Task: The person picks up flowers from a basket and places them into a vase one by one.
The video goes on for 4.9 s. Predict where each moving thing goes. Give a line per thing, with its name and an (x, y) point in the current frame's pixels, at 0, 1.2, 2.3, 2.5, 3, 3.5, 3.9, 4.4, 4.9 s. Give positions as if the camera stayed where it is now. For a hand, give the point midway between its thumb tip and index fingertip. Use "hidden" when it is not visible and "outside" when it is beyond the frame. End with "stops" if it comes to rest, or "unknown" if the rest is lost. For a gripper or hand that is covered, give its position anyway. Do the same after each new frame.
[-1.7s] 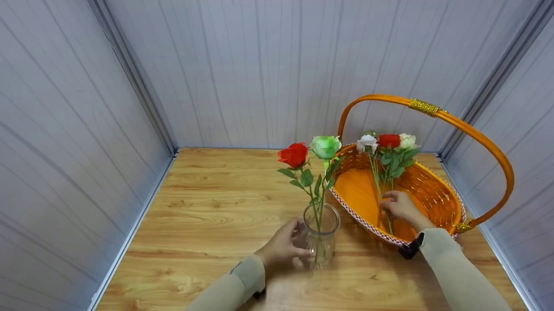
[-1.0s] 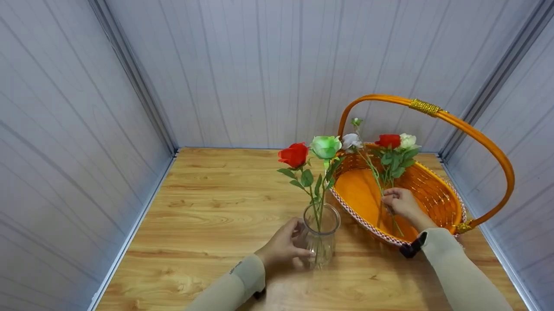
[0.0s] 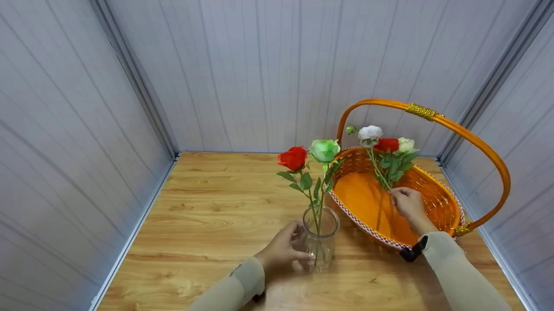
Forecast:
white carnation with bud: (375, 163) (368, 157) (372, 168) (366, 168) (351, 168) (356, 162) (357, 152) (362, 147) (365, 139)
right hand: (386, 189) (377, 184) (358, 206) (356, 208) (352, 215) (352, 209) (352, 199) (351, 194) (350, 187)

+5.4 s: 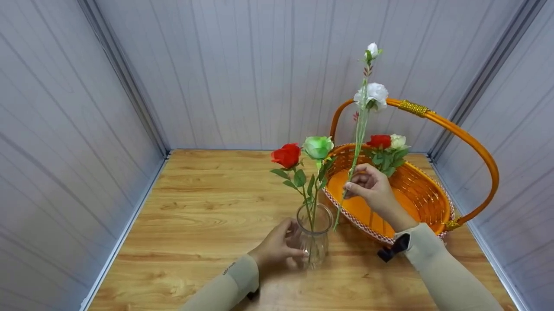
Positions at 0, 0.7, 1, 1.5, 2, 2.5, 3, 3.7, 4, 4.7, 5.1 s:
white carnation with bud: (361, 130) (359, 130) (355, 136) (347, 148) (342, 154) (339, 170) stops
right hand: (345, 178) (339, 178) (335, 185) (330, 191) (327, 192) (323, 203) (322, 200) (324, 201) (329, 200) (346, 200) (355, 199)

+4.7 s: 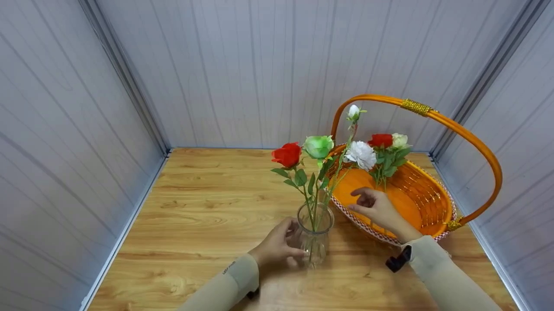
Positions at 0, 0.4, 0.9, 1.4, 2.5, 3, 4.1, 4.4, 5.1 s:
right hand: (347, 200) (356, 199) (363, 196) (368, 192) (368, 202) (369, 203) (374, 191) stops

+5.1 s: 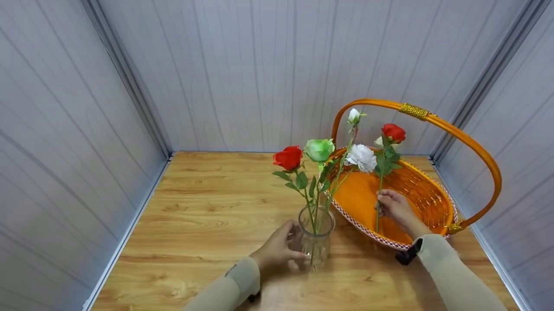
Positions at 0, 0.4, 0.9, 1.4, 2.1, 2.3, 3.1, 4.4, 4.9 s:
red rose: (383, 166) (386, 156) (380, 151) (377, 151) (368, 146) (372, 145) (396, 140) (414, 143) (408, 156)
right hand: (374, 193) (376, 189) (371, 187) (365, 192) (359, 198) (361, 195) (374, 184) (376, 184) (357, 192)

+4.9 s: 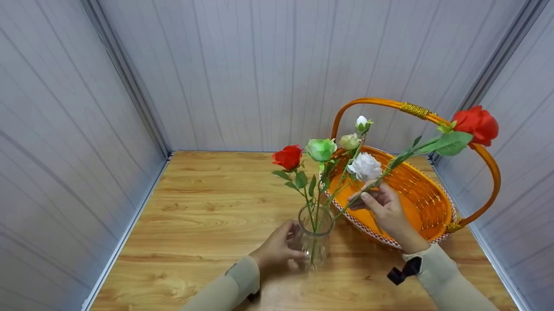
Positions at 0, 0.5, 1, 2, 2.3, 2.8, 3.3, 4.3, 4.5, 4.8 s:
red rose: (408, 155) (379, 160) (353, 156) (320, 170) (321, 172) (313, 187) stops
right hand: (357, 192) (341, 200) (327, 198) (319, 207) (319, 210) (322, 210) (333, 209) (356, 210) (359, 210) (363, 212)

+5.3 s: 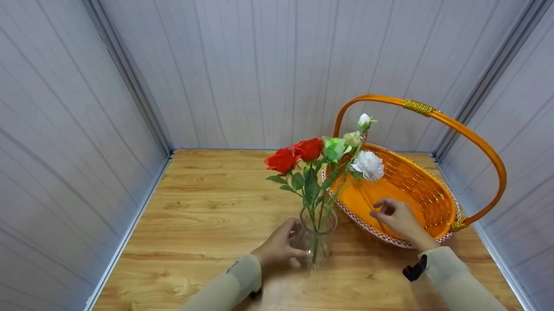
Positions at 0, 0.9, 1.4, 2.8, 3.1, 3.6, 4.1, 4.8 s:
cream rose: (358, 175) (358, 175) (358, 175) (359, 175) (367, 173) (372, 171) (377, 165) (373, 157)
right hand: (369, 209) (369, 211) (370, 208) (371, 213) (372, 211) (381, 200) (385, 195) (382, 189)

